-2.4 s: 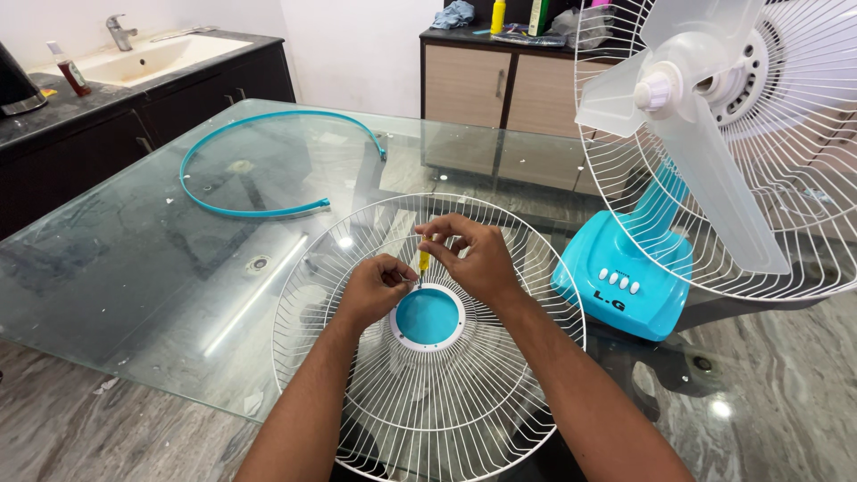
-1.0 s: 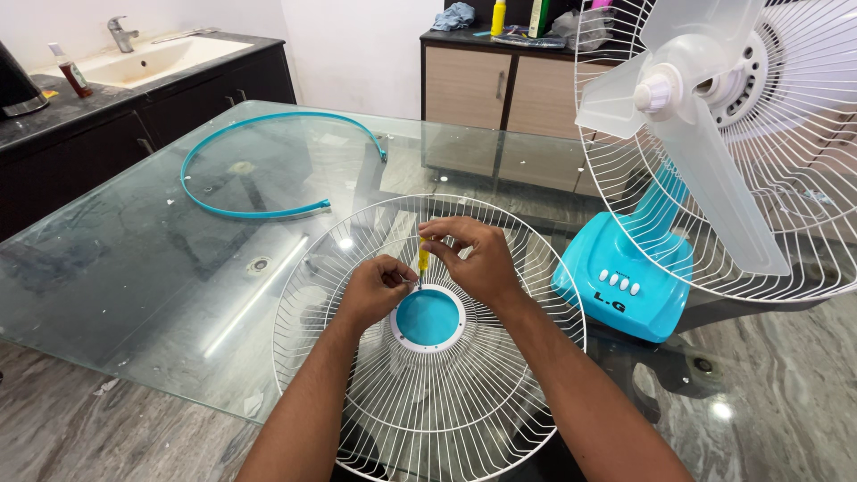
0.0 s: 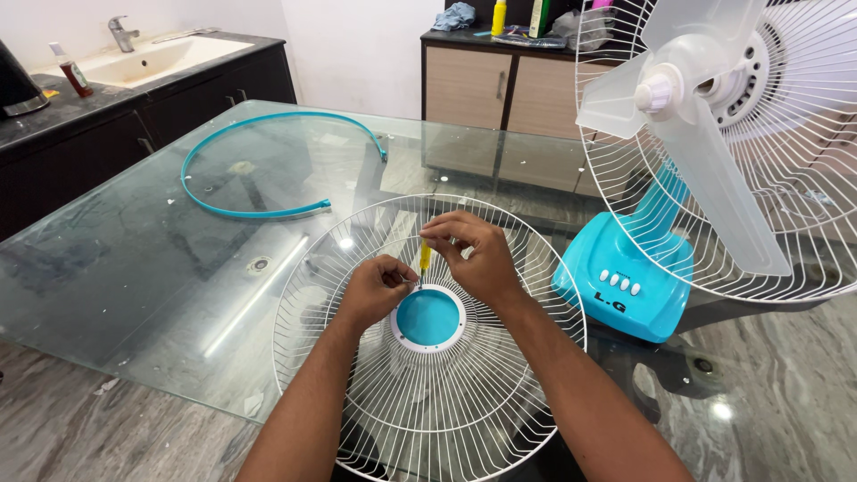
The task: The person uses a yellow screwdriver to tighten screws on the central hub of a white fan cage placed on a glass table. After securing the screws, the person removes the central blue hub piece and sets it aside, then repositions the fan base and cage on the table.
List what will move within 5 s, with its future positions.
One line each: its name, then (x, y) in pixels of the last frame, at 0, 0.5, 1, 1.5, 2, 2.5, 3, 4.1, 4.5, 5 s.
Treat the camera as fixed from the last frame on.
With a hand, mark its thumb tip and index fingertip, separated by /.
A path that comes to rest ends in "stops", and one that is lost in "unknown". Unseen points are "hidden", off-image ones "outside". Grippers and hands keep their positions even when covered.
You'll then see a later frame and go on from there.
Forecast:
yellow screwdriver: (424, 257) (423, 264) (424, 263) (422, 264) (424, 263) (422, 258) (422, 260) (424, 254) (441, 251) (442, 257)
right hand: (428, 243)/(422, 236) (420, 249)/(423, 238) (420, 252)/(422, 239) (422, 249)/(421, 235) (421, 249)/(419, 237) (426, 246)/(419, 233) (423, 248)/(421, 235) (425, 246)/(418, 229) (433, 238)/(436, 224) (428, 243)/(431, 232)

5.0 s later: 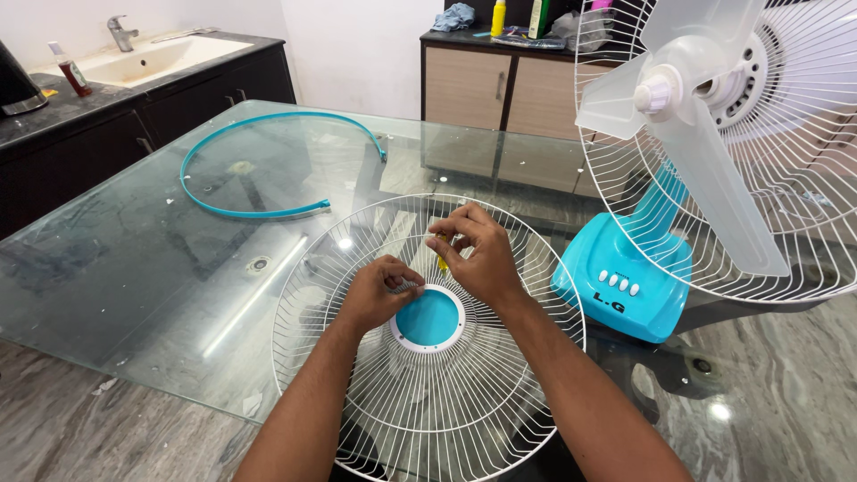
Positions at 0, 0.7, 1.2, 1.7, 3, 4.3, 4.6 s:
yellow screwdriver: (442, 257) (435, 245) (444, 257) (444, 271) hidden (468, 266) (465, 258)
left hand: (419, 293)/(421, 282) (417, 274)/(411, 274) (412, 263)/(415, 270) (425, 268)/(421, 268) (694, 392)/(717, 376) (408, 323)/(404, 297) (425, 307)/(440, 293)
right hand: (427, 243)/(430, 232) (428, 249)/(423, 214) (438, 268)/(425, 266) (442, 293)/(428, 273) (444, 297)/(435, 279) (473, 286)/(436, 263) (471, 280)/(446, 239)

